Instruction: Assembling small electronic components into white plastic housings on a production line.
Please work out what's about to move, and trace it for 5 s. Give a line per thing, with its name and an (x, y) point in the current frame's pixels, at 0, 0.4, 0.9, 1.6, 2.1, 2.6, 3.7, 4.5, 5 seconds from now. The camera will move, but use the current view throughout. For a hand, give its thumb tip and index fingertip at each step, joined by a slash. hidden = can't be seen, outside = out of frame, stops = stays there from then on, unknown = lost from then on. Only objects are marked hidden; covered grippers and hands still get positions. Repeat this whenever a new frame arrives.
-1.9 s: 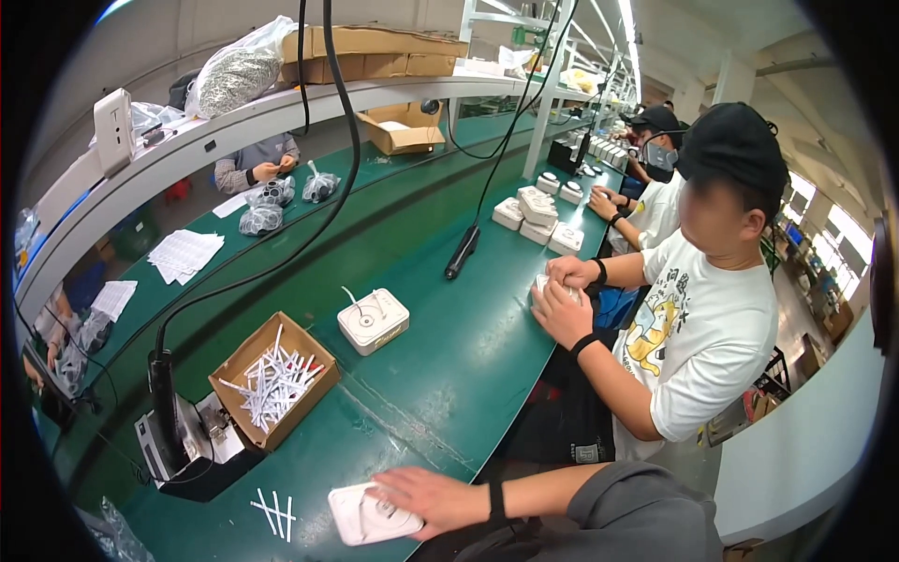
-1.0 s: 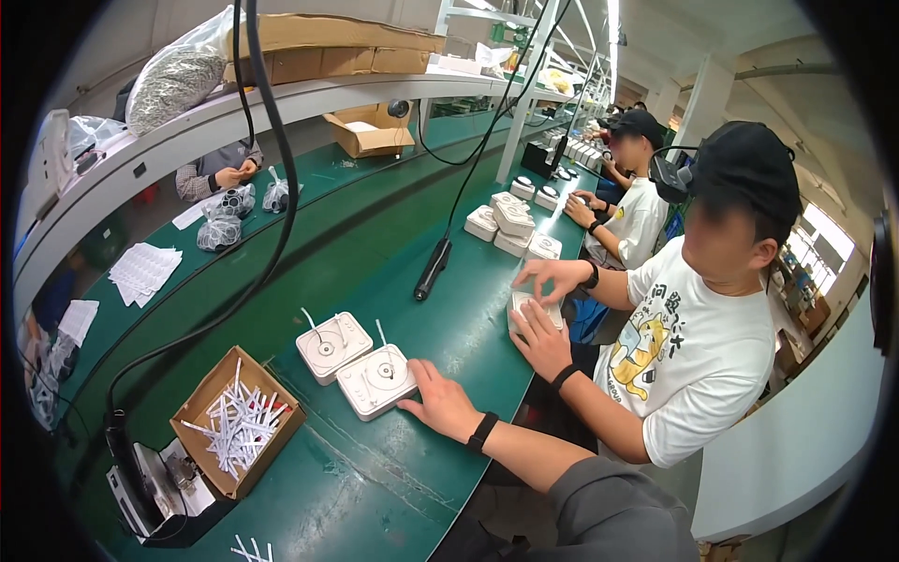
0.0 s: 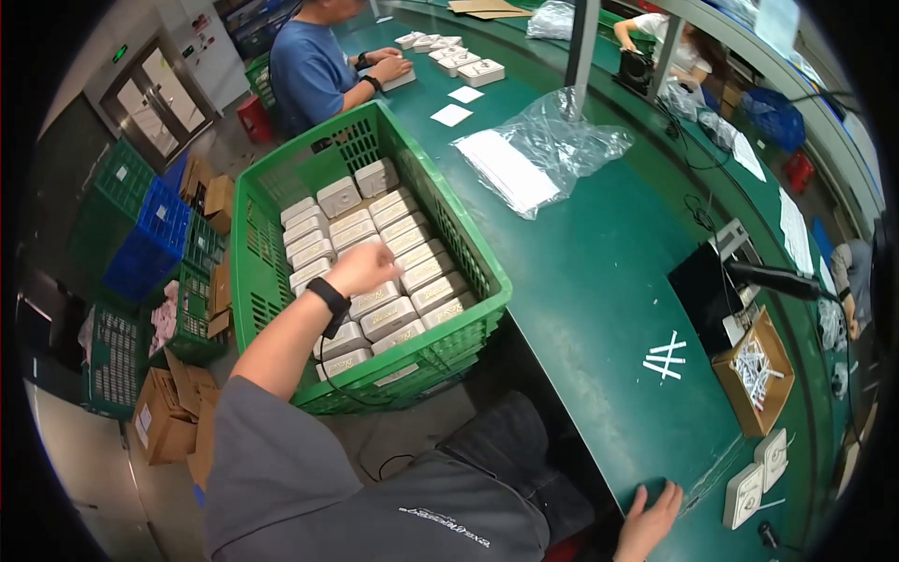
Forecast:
pair of white plastic housings: (445, 302) (445, 302) (457, 299) (439, 274) (550, 205) (649, 286) (639, 277) stops
white plastic housing: hidden hidden hidden hidden hidden hidden hidden (454, 308) (549, 206)
left hand: (405, 273)/(395, 258) (454, 329)/(452, 282) (447, 328)/(449, 285) (406, 296)/(420, 231) (506, 219)/(509, 122) (620, 292)/(640, 228) (454, 284)/(446, 259) (441, 329)/(447, 302) (521, 213)/(520, 163)
right hand: (645, 486)/(668, 482) (616, 473)/(646, 457) (614, 470)/(643, 458) (602, 465)/(633, 447) (604, 460)/(635, 444) (605, 458)/(631, 446) (629, 461)/(641, 454) (628, 460)/(641, 454) (621, 458)/(635, 452)

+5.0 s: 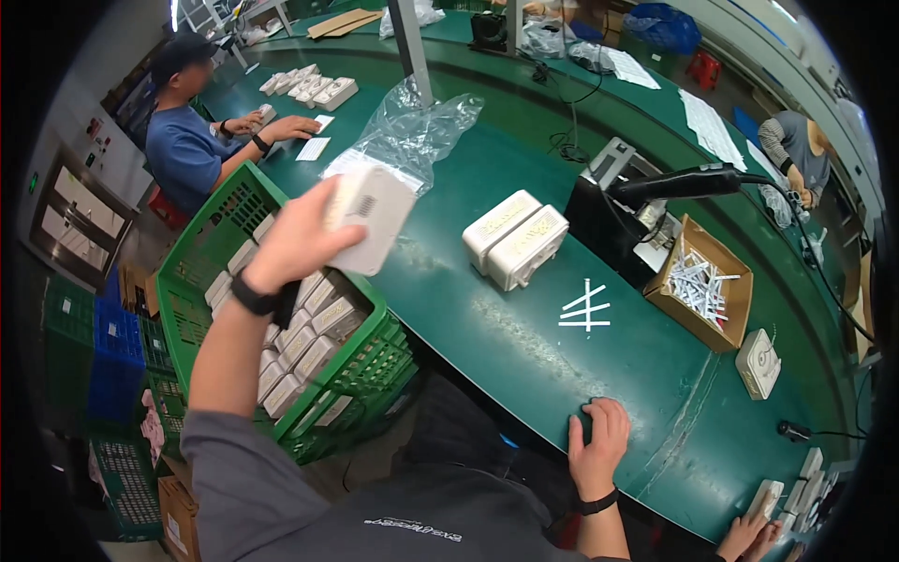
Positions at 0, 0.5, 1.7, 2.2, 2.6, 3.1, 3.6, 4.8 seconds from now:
white plastic housing: (368, 219) (469, 211) stops
pair of white plastic housings: hidden hidden (334, 302) (338, 302) (296, 290) (353, 180) (435, 185) (439, 194)
left hand: (360, 231)/(351, 182) (460, 207)/(445, 182) (350, 319)/(324, 286) (347, 319)/(322, 284) (299, 300)/(276, 268) (353, 189)/(324, 146) (449, 184)/(409, 160) (455, 194)/(435, 159)

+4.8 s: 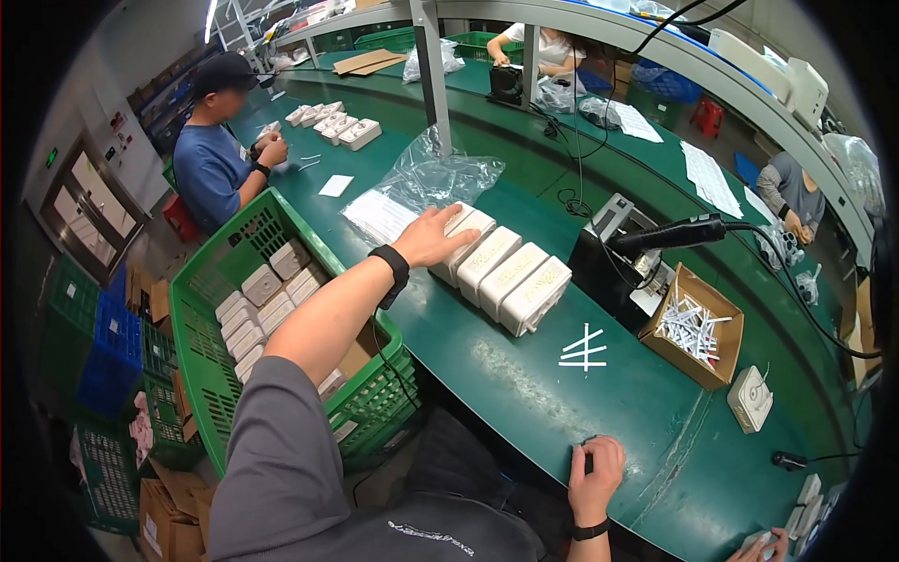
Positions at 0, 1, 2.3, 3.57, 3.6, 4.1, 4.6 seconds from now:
white plastic housing: hidden (343, 400) (334, 396) (494, 347) (495, 344) stops
left hand: (472, 240)/(455, 206) (357, 410)/(351, 376) (345, 398)/(334, 385) (487, 351)/(479, 268) (489, 349)/(480, 267) (339, 282)/(320, 267) (338, 405)/(318, 364)

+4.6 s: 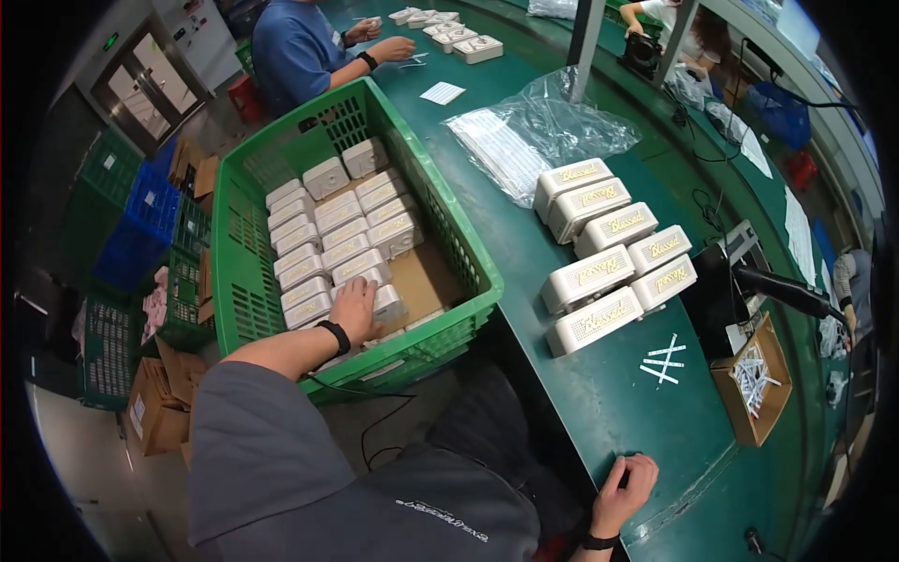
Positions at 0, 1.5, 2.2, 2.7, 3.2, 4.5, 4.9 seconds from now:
pair of white plastic housings: (369, 294) (527, 198) (552, 244) stops
pair of white plastic housings: hidden hidden hidden (328, 344) (336, 341) (341, 336) (451, 150)
left hand: (379, 328)/(369, 279) (493, 213)/(481, 125) (548, 256)/(514, 192) (387, 243)/(372, 237) (345, 368)/(344, 317) (335, 354)/(348, 311) (432, 156)/(425, 82)

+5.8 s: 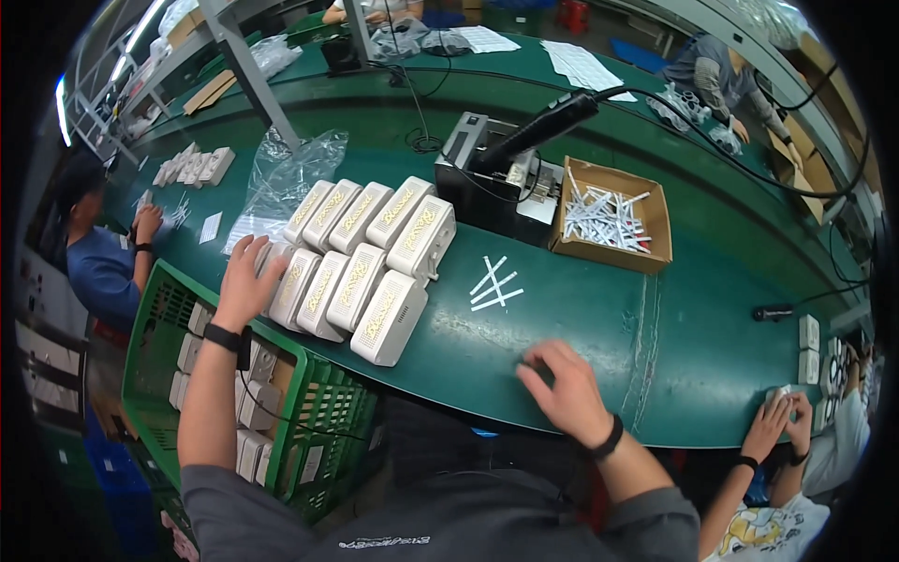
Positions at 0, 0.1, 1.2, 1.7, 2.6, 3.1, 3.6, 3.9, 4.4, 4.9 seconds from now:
white plastic housing: (389, 318) (389, 318) (548, 302) (551, 345) (580, 319) (572, 322) (573, 329) (579, 337) (574, 335) (570, 341)
short white ribbon cable: (497, 299) (497, 299) hidden hidden (621, 314) (622, 341) (623, 346) (609, 332) (610, 314) hidden
left hand: (283, 267)/(267, 238) (307, 285)/(291, 255) (506, 326)/(510, 288) (516, 359)/(533, 338) (556, 363)/(589, 299) (554, 351)/(573, 300) (557, 317)/(557, 310) (563, 318)/(562, 313) (559, 329)/(563, 315) (561, 312)/(560, 309)
right hand: (525, 368)/(532, 358) (519, 338)/(525, 323) (607, 314)/(607, 310) (629, 354)/(625, 346) (641, 299)/(631, 299) (624, 311)/(616, 315) (616, 318)/(603, 316) (604, 327)/(593, 326) (616, 318)/(608, 315) (597, 339)/(595, 332)

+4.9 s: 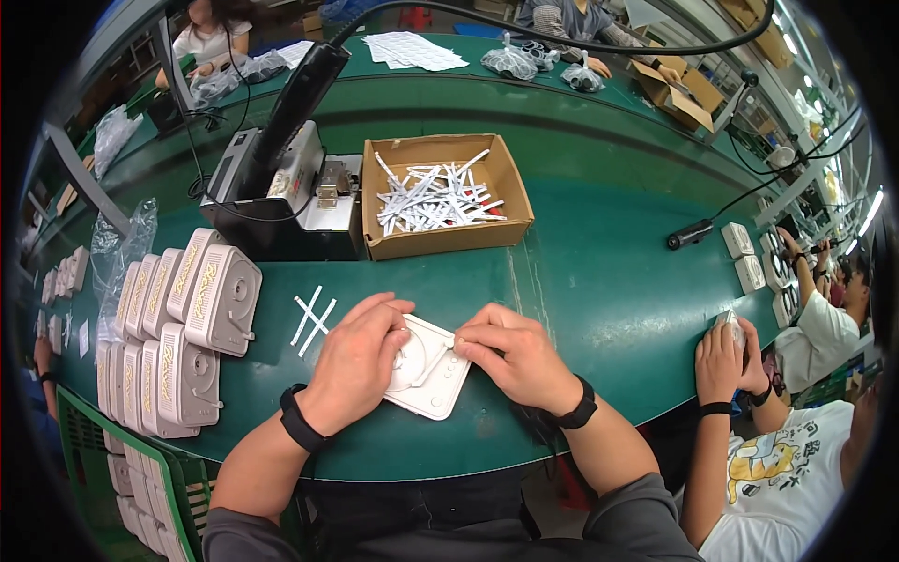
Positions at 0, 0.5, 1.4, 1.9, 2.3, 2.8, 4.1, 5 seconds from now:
white plastic housing: (420, 367) (415, 370) (431, 365) (430, 366) (432, 368) (413, 381) (415, 378) (421, 394)
short white ribbon cable: hidden hidden (452, 341) (446, 341) (441, 342) (435, 342) (468, 346) (468, 361)
left hand: (397, 334)/(395, 331) (399, 337)/(393, 331) (417, 351)/(417, 345) (421, 359)/(419, 345) (424, 355)/(421, 343) (418, 352)/(418, 345) (419, 357)/(418, 351) (429, 369)/(427, 364)
right hand: (458, 351)/(454, 342) (464, 348)/(458, 342) (465, 337)/(456, 336) (451, 309)/(445, 306) (452, 322)/(448, 313) (448, 347)/(441, 333) (453, 351)/(453, 344) (457, 370)/(459, 368)

